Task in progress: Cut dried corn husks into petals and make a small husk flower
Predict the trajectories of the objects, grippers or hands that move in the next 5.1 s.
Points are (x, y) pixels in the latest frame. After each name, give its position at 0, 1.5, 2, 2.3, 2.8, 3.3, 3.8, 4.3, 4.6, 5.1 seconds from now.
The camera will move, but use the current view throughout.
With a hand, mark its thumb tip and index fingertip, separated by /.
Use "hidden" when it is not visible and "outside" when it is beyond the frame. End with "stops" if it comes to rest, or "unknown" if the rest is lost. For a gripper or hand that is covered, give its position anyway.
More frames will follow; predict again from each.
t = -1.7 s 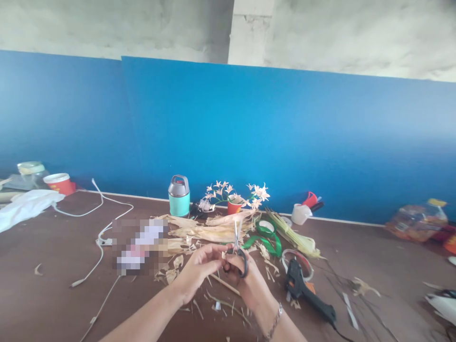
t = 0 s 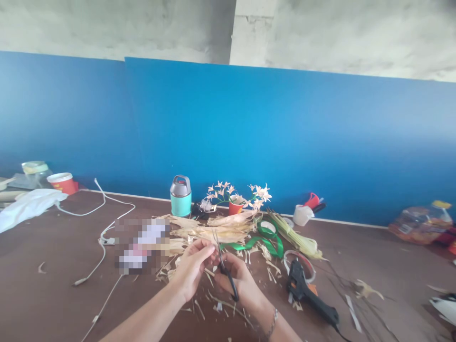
black-handled scissors: (224, 268) (224, 267) (224, 267) (224, 267) (223, 267) (223, 270) (242, 254) (228, 254) (226, 255) (239, 252)
small corn husk piece: (215, 248) (214, 248) (214, 248) (213, 248) (211, 248) (209, 249) (210, 253) (215, 260) (218, 258) (225, 255)
left hand: (215, 247)/(212, 252) (214, 247)/(210, 251) (213, 247)/(209, 250) (213, 248)/(208, 249) (212, 248)/(207, 249) (210, 249)/(205, 252) (212, 255)/(210, 254) (209, 266)/(217, 266) (208, 265)/(215, 264) (226, 258)/(225, 260)
right hand: (211, 278)/(218, 268) (210, 277)/(218, 269) (211, 277)/(218, 271) (211, 277)/(218, 271) (210, 278)/(216, 272) (211, 280)/(216, 276) (236, 256)/(235, 250) (237, 268)/(226, 251) (235, 267)/(224, 254) (227, 253)/(233, 246)

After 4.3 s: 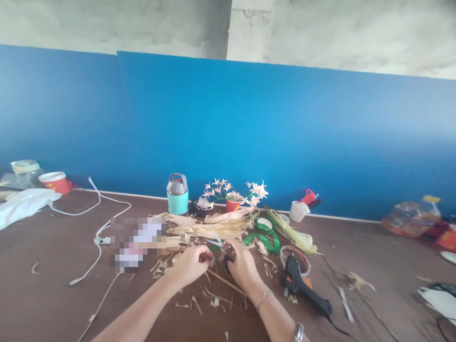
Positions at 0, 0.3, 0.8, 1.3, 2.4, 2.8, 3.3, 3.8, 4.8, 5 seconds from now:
black-handled scissors: (225, 251) (224, 252) (236, 248) (234, 249) (233, 252) (235, 252) (233, 250) (232, 253) (221, 262) (221, 262)
small corn husk piece: (212, 256) (216, 255) (222, 251) (218, 248) (216, 246) (223, 251) (223, 257) (221, 254) (213, 245) (212, 244)
left hand: (207, 263)/(215, 262) (205, 262)/(212, 261) (223, 254)/(222, 257) (217, 251)/(215, 256) (215, 246)/(213, 250) (223, 253)/(222, 255) (223, 257)/(225, 256) (221, 251)/(217, 258) (212, 245)/(210, 252) (213, 244)/(209, 252)
right hand: (235, 264)/(223, 248) (233, 263)/(221, 251) (224, 250)/(230, 243) (220, 256)/(227, 244) (222, 256)/(225, 246) (222, 256)/(226, 246) (224, 261)/(224, 247) (218, 258)/(225, 248) (209, 271)/(211, 266) (208, 272)/(211, 266)

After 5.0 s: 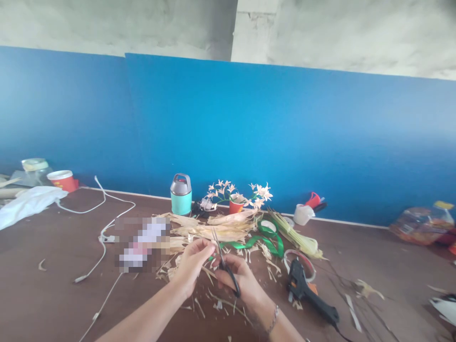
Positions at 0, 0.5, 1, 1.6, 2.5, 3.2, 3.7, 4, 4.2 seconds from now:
black-handled scissors: (224, 264) (224, 265) (223, 265) (224, 268) (234, 258) (238, 255) (225, 265) stops
small corn husk piece: (215, 246) (215, 247) (213, 248) (212, 251) (219, 261) (224, 255) (212, 245) stops
left hand: (216, 246)/(213, 253) (216, 245)/(213, 254) (216, 247)/(211, 255) (214, 250)/(210, 256) (219, 268)/(217, 267) (226, 258)/(222, 260) (212, 246)/(211, 248) (214, 248)/(210, 250) (212, 249)/(209, 251)
right hand: (211, 274)/(214, 268) (211, 273)/(216, 270) (212, 274)/(216, 273) (215, 275)/(217, 276) (221, 263)/(224, 249) (224, 257)/(229, 247) (215, 273)/(214, 268) (215, 274)/(214, 271) (216, 276)/(214, 274)

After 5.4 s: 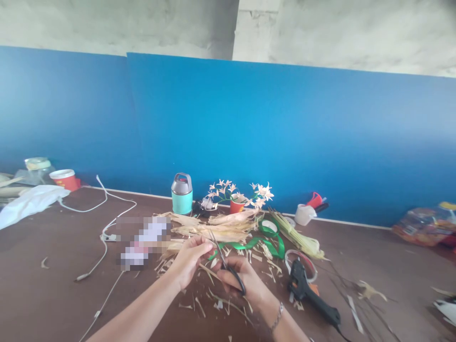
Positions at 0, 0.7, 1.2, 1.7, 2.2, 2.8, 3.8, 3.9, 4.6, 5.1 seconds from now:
black-handled scissors: (225, 265) (225, 265) (225, 265) (224, 266) (225, 269) (226, 272) (226, 273) (226, 272) (229, 265) (245, 249)
small corn husk piece: (213, 246) (212, 247) (213, 248) (213, 249) (212, 250) (211, 257) (212, 258) (212, 257) (218, 263) (215, 254)
left hand: (214, 245)/(210, 248) (213, 247)/(208, 249) (213, 247)/(208, 249) (214, 248)/(210, 251) (213, 250)/(210, 252) (210, 254)/(209, 255) (210, 256)/(209, 258) (210, 256)/(210, 258) (218, 267)/(220, 271) (213, 251)/(215, 261)
right hand: (216, 273)/(216, 273) (217, 273)/(218, 276) (218, 272)/(219, 276) (216, 274)/(218, 275) (214, 278)/(217, 278) (219, 283)/(218, 284) (218, 284)/(217, 283) (218, 283)/(217, 282) (221, 269)/(221, 250) (244, 254)/(240, 244)

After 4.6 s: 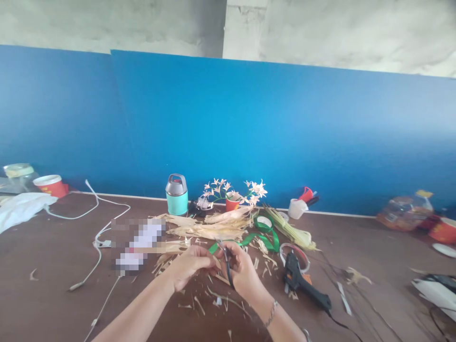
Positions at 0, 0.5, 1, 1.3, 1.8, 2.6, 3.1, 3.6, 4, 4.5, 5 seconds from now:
black-handled scissors: (227, 262) (242, 245) (236, 249) (238, 247) (235, 251) (223, 258) (222, 264) (222, 264) (226, 260) (241, 259) (242, 259)
small corn husk piece: (216, 261) (212, 253) (207, 254) (207, 253) (216, 252) (211, 243) (211, 243) (211, 243) (209, 241) (208, 243) hidden
left hand: (216, 265)/(218, 269) (210, 250)/(213, 259) (203, 255)/(210, 256) (205, 253)/(211, 254) (216, 253)/(219, 261) (210, 243)/(211, 250) (211, 244)/(212, 251) (212, 246)/(212, 252) (209, 240)/(210, 249) (207, 246)/(210, 247) (195, 225)/(200, 236)
right hand: (219, 267)/(218, 248) (241, 250)/(237, 241) (239, 257)/(231, 245) (236, 251)/(232, 244) (232, 255)/(227, 245) (214, 265)/(214, 262) (211, 273)/(211, 270) (211, 271)/(210, 270) (217, 265)/(219, 256) (239, 268)/(241, 253) (239, 268)/(241, 256)

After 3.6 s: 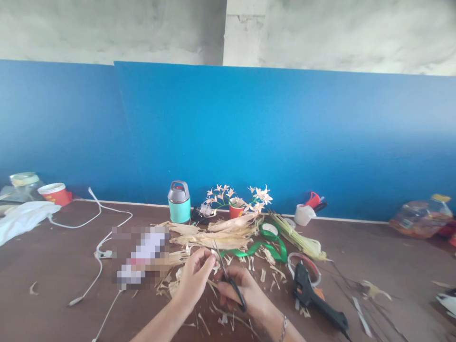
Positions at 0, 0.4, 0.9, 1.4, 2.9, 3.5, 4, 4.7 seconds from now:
black-handled scissors: (227, 277) (231, 272) (246, 271) (247, 270) (244, 272) stops
left hand: (216, 256)/(216, 264) (213, 251)/(214, 260) (211, 256)/(213, 257) (198, 235)/(203, 246) (186, 243)/(190, 247) (193, 235)/(199, 240) (182, 262)/(189, 241) (184, 252)/(194, 245)
right hand: (216, 285)/(214, 283) (222, 278)/(223, 267) (244, 279)/(247, 263) (245, 280)/(246, 267) (255, 250)/(249, 249) (254, 251)/(249, 249) (267, 241)/(260, 240) (259, 249)/(257, 258)

